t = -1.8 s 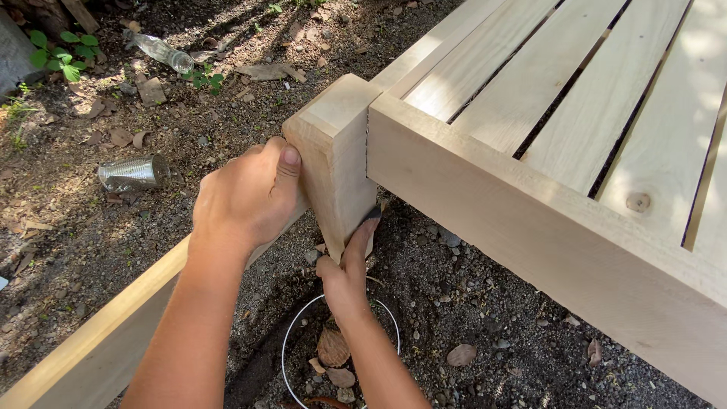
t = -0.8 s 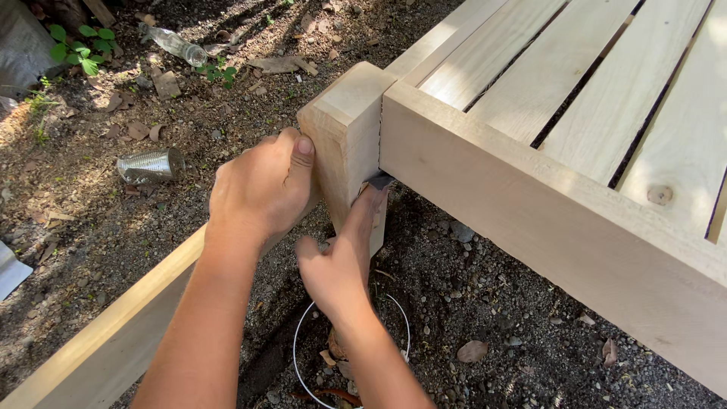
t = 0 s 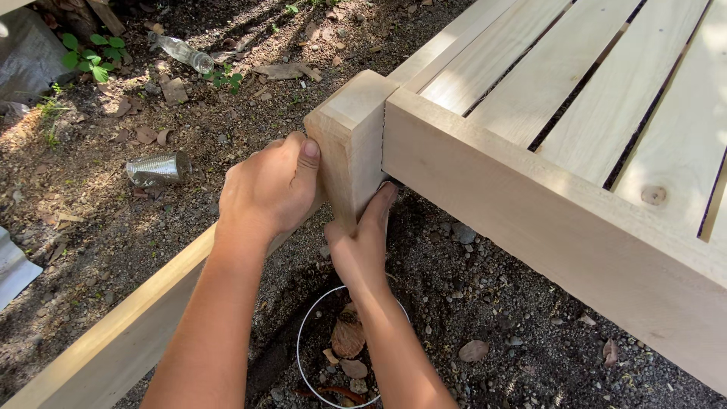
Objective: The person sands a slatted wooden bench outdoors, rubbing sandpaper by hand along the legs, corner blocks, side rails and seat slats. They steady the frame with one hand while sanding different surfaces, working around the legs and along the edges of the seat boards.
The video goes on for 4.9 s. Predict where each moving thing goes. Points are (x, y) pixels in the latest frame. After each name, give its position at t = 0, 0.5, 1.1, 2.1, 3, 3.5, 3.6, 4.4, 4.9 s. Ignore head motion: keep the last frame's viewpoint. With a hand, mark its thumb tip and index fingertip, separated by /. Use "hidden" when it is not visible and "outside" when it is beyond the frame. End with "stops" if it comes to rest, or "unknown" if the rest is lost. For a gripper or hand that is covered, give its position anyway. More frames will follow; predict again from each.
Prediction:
folded sandpaper sheet: (390, 184) (377, 247) (366, 225) (379, 252) (375, 232) (377, 226) (380, 242) (367, 170) (372, 141)
right hand: (313, 234)/(385, 181) (327, 278)/(376, 244) (303, 282)/(362, 239) (343, 291)/(379, 262) (330, 270)/(383, 220) (324, 287)/(377, 236) (324, 285)/(373, 242) (333, 245)/(372, 187) (323, 221)/(373, 154)

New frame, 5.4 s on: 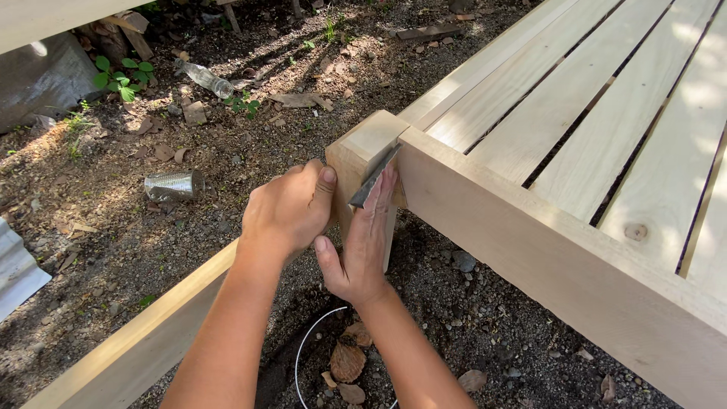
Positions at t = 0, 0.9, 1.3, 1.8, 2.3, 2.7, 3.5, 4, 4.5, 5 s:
folded sandpaper sheet: (376, 174) (394, 215) (392, 250) (385, 268) (377, 250) (385, 250) (391, 232) (389, 237) (389, 243) (391, 236)
left hand: (329, 169)/(319, 183) (330, 167)/(317, 184) (325, 169)/(313, 186) (313, 172)/(304, 180) (308, 176)/(297, 188) (313, 175)/(304, 185) (320, 172)/(310, 183) stops
right hand: (326, 239)/(383, 188) (351, 259)/(395, 213) (386, 264)/(388, 220) (384, 277)/(373, 240) (376, 277)/(367, 235) (378, 279)/(372, 234) (384, 263)/(383, 217) (385, 263)/(389, 220) (377, 262)/(394, 210) (371, 254)/(390, 204)

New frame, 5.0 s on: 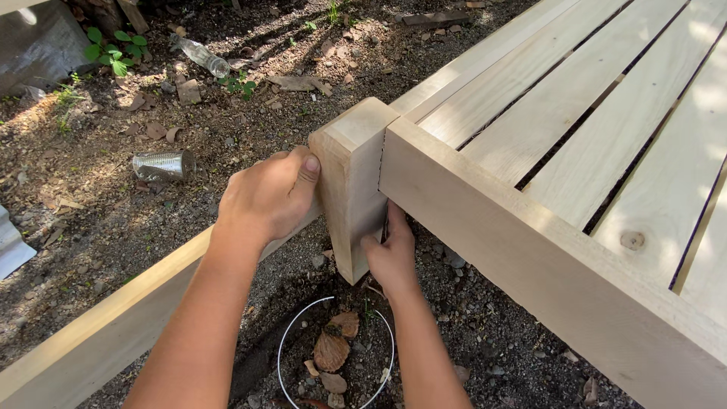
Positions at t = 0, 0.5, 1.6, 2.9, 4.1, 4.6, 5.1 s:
folded sandpaper sheet: (385, 229) (376, 254) hidden (370, 261) (363, 108) (363, 90) (355, 101)
left hand: (315, 157)/(307, 171) (316, 154)/(307, 170) (317, 155)/(307, 168) (327, 148)/(311, 160) (261, 124)/(263, 121) (251, 121)/(258, 119) (296, 134)/(269, 85)
right hand: (363, 247)/(386, 197) (362, 261)/(389, 216) (373, 262)/(368, 227) (329, 282)/(370, 252) (338, 151)/(363, 97) (310, 119)/(332, 98) (358, 164)/(327, 116)

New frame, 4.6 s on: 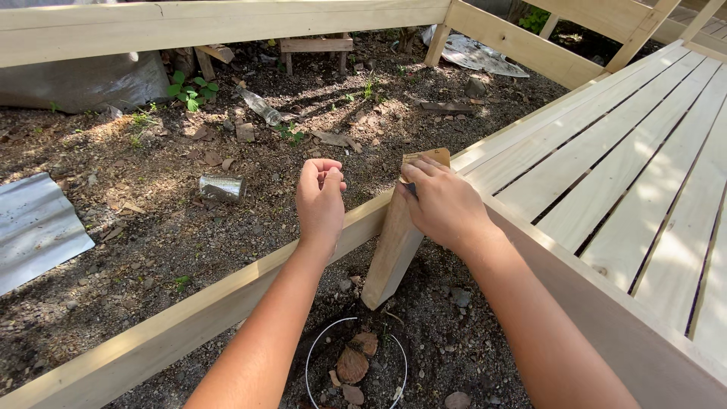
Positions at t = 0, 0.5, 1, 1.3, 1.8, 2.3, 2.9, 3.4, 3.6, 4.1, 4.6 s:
folded sandpaper sheet: (425, 162) (420, 169) (421, 176) (372, 164) (387, 182) (393, 166) (405, 165) (403, 175) (403, 167) stops
left hand: (335, 171)/(338, 170) (374, 184)/(359, 149) (401, 172)/(398, 155) (379, 178)/(374, 164) (388, 194)/(394, 199) (388, 185)/(391, 183) (395, 183)/(396, 180) (409, 187)/(414, 172) (395, 185)/(398, 173) (396, 185)/(400, 168) (393, 181)/(395, 174)
right hand: (387, 176)/(400, 164) (414, 211)/(398, 175) (411, 179)/(424, 172) (429, 164)/(440, 147) (430, 169)/(431, 167) (431, 167)/(428, 156) (431, 171)/(426, 167) (433, 170)/(428, 165) (433, 172)/(427, 165) (439, 173)/(430, 168) (438, 173)/(431, 170)

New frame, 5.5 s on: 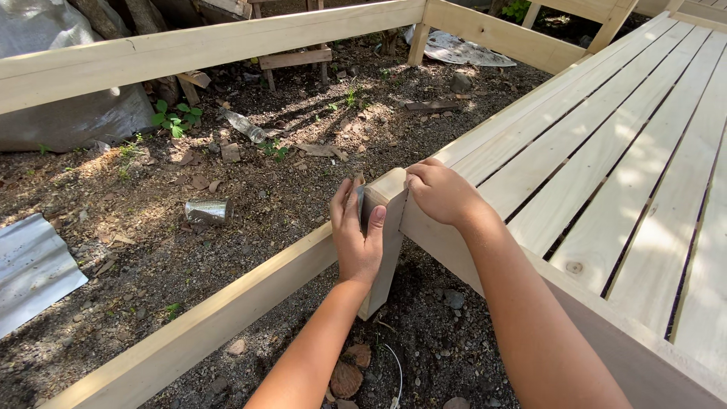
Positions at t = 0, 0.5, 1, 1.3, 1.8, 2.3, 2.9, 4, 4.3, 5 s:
folded sandpaper sheet: (361, 202) (366, 187) (368, 183) (377, 195) (449, 228) (457, 217) (432, 205) (509, 350) (414, 288) (492, 377)
left hand: (382, 205)/(359, 183) (374, 206)/(353, 178) (404, 177)/(399, 161) (409, 202)/(407, 175) (473, 246)/(479, 221) (473, 223)/(472, 202) (456, 217)/(455, 197) (366, 220)/(363, 227) (358, 245)/(353, 255) (360, 261)/(358, 276)
right hand: (412, 177)/(407, 176) (412, 175)/(406, 174) (424, 189)/(416, 181) (462, 252)/(453, 196) (557, 188)/(523, 184) (596, 194)/(560, 184) (579, 255)/(545, 256) (491, 349)/(485, 347) (421, 286)/(416, 290) (471, 364)/(458, 366)

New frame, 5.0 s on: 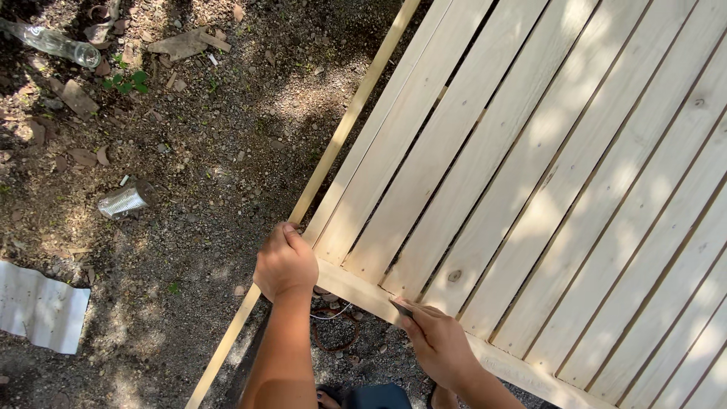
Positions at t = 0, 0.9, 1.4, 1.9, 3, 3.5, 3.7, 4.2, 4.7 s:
folded sandpaper sheet: (406, 309) (405, 308) (380, 289) (345, 262) (414, 290) (485, 345) (450, 328) (463, 342) (438, 333)
left hand: (286, 227)/(292, 229) (288, 225)/(297, 228) (291, 221)/(298, 226) (289, 218)/(299, 223) (283, 217)/(287, 218) (348, 262)/(348, 232) (405, 279)/(404, 247) (396, 280)/(404, 251) (393, 281)/(397, 255)
right hand: (389, 310)/(384, 300) (405, 315)/(382, 291) (379, 306)/(351, 277) (349, 290)/(334, 264) (388, 303)/(382, 289) (451, 342)/(443, 331) (421, 339)/(413, 327) (429, 338)/(418, 333) (406, 326)/(405, 329)

